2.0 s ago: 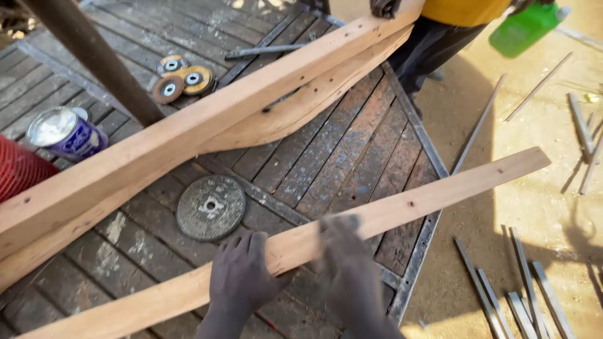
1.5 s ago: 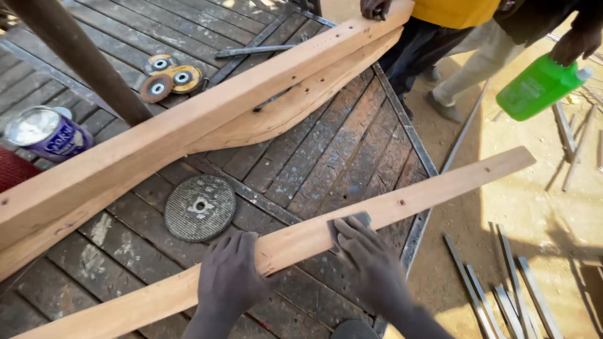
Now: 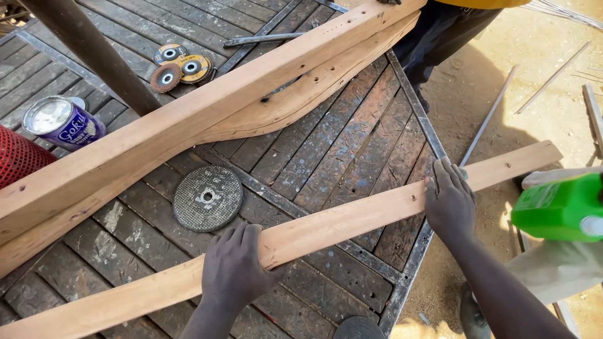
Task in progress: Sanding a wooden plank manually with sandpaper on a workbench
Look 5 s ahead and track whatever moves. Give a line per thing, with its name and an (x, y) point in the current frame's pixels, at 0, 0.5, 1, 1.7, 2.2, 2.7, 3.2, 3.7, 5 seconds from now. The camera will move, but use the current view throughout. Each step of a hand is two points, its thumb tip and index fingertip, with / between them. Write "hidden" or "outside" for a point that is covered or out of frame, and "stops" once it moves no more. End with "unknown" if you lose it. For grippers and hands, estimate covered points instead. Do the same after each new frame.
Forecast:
long curved wooden plank: (269, 247) (269, 247) (270, 244) (270, 249) (221, 265) (235, 260) (241, 258) (246, 260) (243, 265)
small gray sandpaper piece: (448, 171) (445, 176) (436, 181) (432, 194) (429, 190) (435, 189) (436, 190) (439, 197) (440, 204)
left hand: (290, 263)/(260, 239) (292, 265)/(260, 238) (290, 264)/(261, 237) (290, 264)/(260, 237) (317, 255)/(281, 223) (373, 228)/(362, 197) (379, 230)/(359, 198) (379, 228)/(361, 197) (376, 228)/(363, 201)
right hand: (429, 179)/(438, 160) (430, 180)/(438, 160) (414, 186)/(420, 176) (415, 212)/(421, 183) (417, 209)/(418, 180) (417, 216)/(420, 182) (424, 224)/(418, 189) (429, 228)/(418, 197) (440, 237)/(419, 200)

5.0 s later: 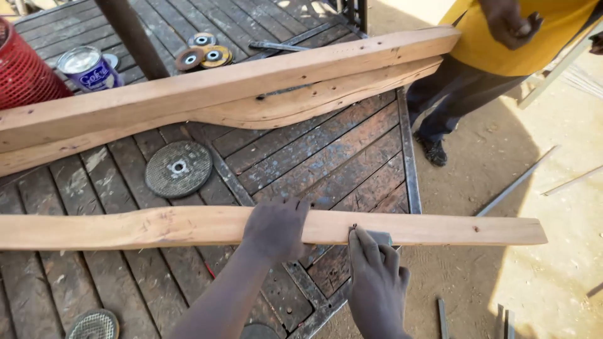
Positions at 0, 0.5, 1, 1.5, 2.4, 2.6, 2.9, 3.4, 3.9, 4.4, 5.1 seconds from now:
long curved wooden plank: (160, 227) (162, 227) (167, 220) (161, 227) (162, 224) (166, 225) (169, 223) (169, 229) (171, 226) (209, 216) (191, 214)
small gray sandpaper piece: (375, 239) (377, 224) (379, 224) (376, 239) (364, 225) (368, 233) (372, 237) (366, 239) (373, 223) (536, 223) (537, 228)
left hand: (307, 242)/(302, 212) (312, 247)/(304, 210) (309, 241)/(304, 208) (310, 240)/(313, 193) (306, 242)/(301, 209) (304, 240)/(303, 212) (310, 243)/(303, 211) (308, 246)/(302, 212) stops
right hand: (364, 272)/(356, 229) (360, 256)/(358, 219) (364, 258)/(357, 216) (371, 267)/(358, 225) (374, 258)/(356, 223) (360, 270)/(349, 226) (364, 268)/(354, 229) (371, 268)/(362, 230) (365, 242)/(362, 216) (512, 223)/(510, 218) (534, 243)/(531, 230)

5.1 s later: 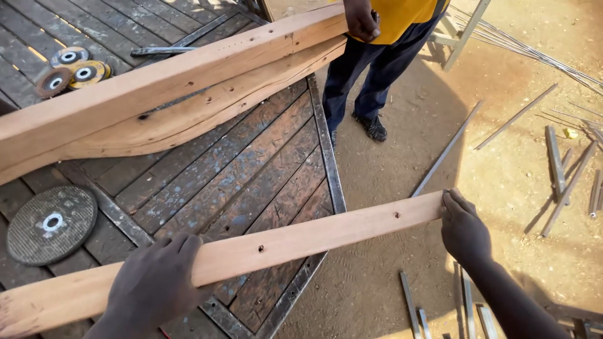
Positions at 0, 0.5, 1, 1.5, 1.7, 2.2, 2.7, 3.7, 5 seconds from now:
long curved wooden plank: (14, 310) outside outside (4, 320) outside outside outside (17, 314) (21, 315)
small gray sandpaper piece: (450, 198) (447, 190) (437, 196) (451, 194) (450, 189) (442, 204) (430, 203) (270, 240) outside
left hand: (215, 291)/(195, 255) (216, 289)/(194, 257) (218, 286)/(196, 256) (216, 289)/(195, 256) (217, 288)/(195, 256) (212, 288)/(196, 253) (214, 290)/(192, 256) (125, 315)/(99, 269) outside
right hand: (450, 214)/(446, 200) (459, 211)/(445, 183) (453, 217)/(435, 186) (453, 210)/(443, 186) (463, 215)/(449, 184) (436, 236)/(433, 199) (431, 231)/(413, 200) (283, 275)/(259, 238) outside

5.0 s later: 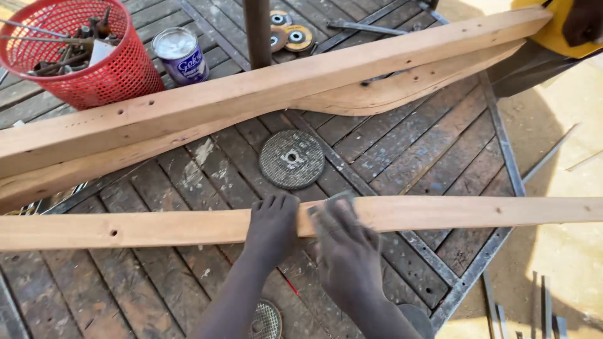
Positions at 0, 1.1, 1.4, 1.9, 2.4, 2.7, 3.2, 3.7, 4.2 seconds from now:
long curved wooden plank: (316, 218) (322, 212) (325, 215) (322, 218) (324, 220) (321, 220) (312, 217) (370, 219) (369, 215)
small gray sandpaper piece: (336, 203) (454, 199) (396, 196) (406, 200) (458, 200) (383, 194) (347, 204) (445, 199) (351, 207)
left hand: (297, 230)/(295, 205) (294, 234)/(292, 204) (298, 240)/(292, 206) (301, 241)/(293, 209) (298, 242)/(295, 207) (296, 242)/(292, 208) (299, 239)/(293, 211) (352, 244)/(341, 209) (287, 241)/(287, 214)
right hand: (333, 245)/(327, 211) (441, 219)/(432, 205) (377, 221)/(379, 198) (402, 222)/(393, 201) (437, 201)/(434, 193) (380, 210)/(374, 200) (347, 249)/(345, 218) (432, 225)/(428, 198) (349, 248)/(341, 219)

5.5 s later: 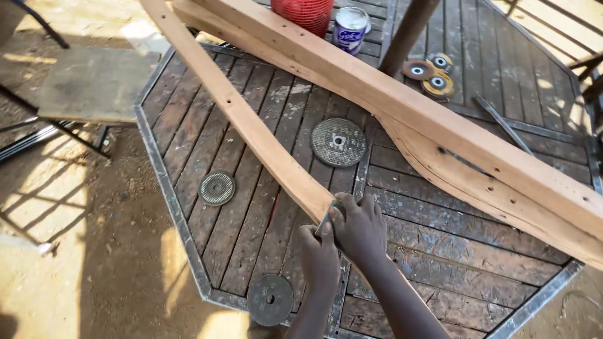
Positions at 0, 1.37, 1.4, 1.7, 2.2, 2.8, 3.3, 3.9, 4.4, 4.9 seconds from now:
long curved wooden plank: (318, 202) (334, 223) (333, 224) (338, 231) (354, 258) (360, 253) (348, 249) (313, 179) (312, 175) (304, 167)
small gray sandpaper piece: (329, 217) (321, 208) (313, 203) (350, 241) (341, 236) (368, 268) (365, 258) (331, 187) (331, 191) (320, 178)
left hand: (325, 225)/(322, 234) (317, 202)/(285, 211) (312, 196)/(281, 204) (351, 239)/(308, 247) (339, 230)/(298, 240) (370, 265)/(331, 279) (359, 263)/(348, 266) (325, 189)/(311, 201) (324, 188)/(309, 189) (316, 181)/(297, 187)
right hand: (334, 210)/(339, 196) (320, 196)/(334, 200) (315, 190)/(329, 193) (354, 229)/(368, 235) (342, 220)/(358, 228) (377, 259)/(392, 259) (372, 255)/(385, 258) (338, 191)/(349, 187) (335, 188)/(348, 187) (323, 172)/(333, 155)

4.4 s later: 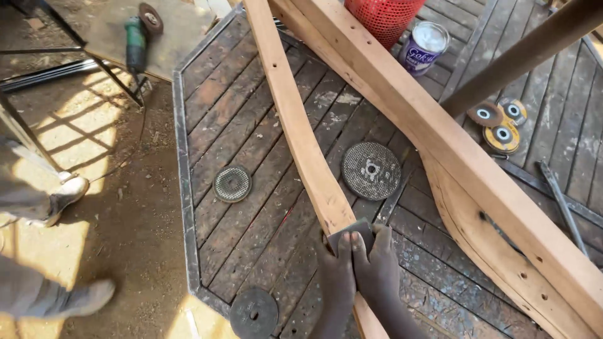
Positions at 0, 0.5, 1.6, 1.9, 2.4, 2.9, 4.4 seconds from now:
long curved wooden plank: (334, 212) (329, 199) (326, 199) (323, 198) (329, 207) (325, 199) (326, 195)
small gray sandpaper piece: (351, 235) (343, 217) (332, 212) (332, 214) (341, 234) (335, 214) (338, 221)
left hand: (345, 235)/(328, 224) (337, 219)/(315, 215) (330, 222)/(326, 228) (327, 209)/(333, 212) (339, 229)/(334, 248) (332, 204)/(320, 220) (326, 241)/(354, 235)
right hand: (355, 235)/(370, 234) (348, 214)/(364, 196) (344, 234)/(342, 225) (338, 213)/(347, 220) (349, 238)/(347, 226) (342, 212)/(340, 209) (347, 215)/(337, 200)

